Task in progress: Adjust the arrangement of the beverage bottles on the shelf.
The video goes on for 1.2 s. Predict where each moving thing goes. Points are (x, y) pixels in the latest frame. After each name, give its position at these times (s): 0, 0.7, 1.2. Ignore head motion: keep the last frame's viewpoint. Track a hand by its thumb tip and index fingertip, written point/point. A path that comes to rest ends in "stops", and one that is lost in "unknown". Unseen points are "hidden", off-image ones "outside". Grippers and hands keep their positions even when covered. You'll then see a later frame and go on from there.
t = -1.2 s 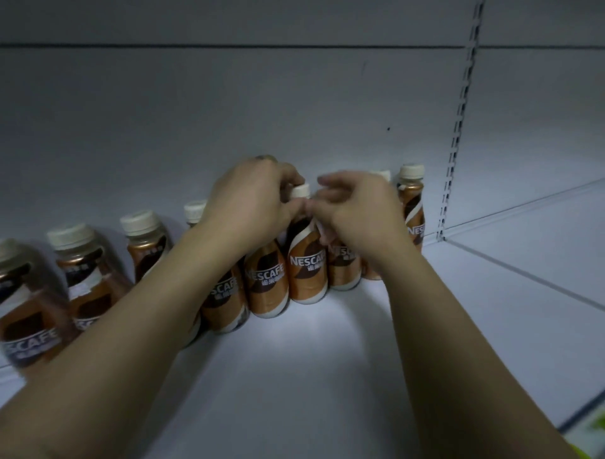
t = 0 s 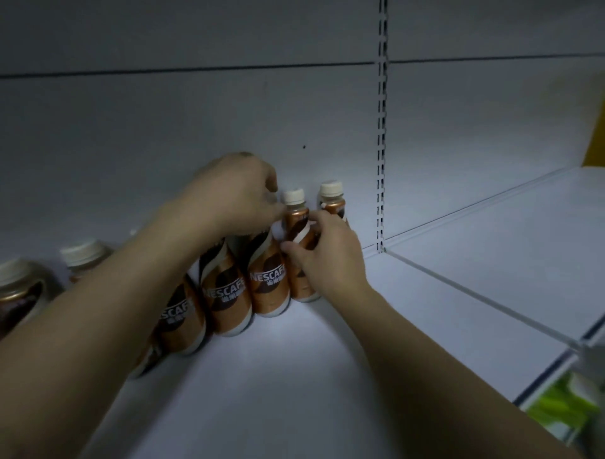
left hand: (287, 202)/(277, 185) (311, 205)/(300, 191) (310, 207)/(300, 182)
right hand: (284, 239)/(302, 216) (331, 238)/(337, 231) (325, 237)/(351, 215)

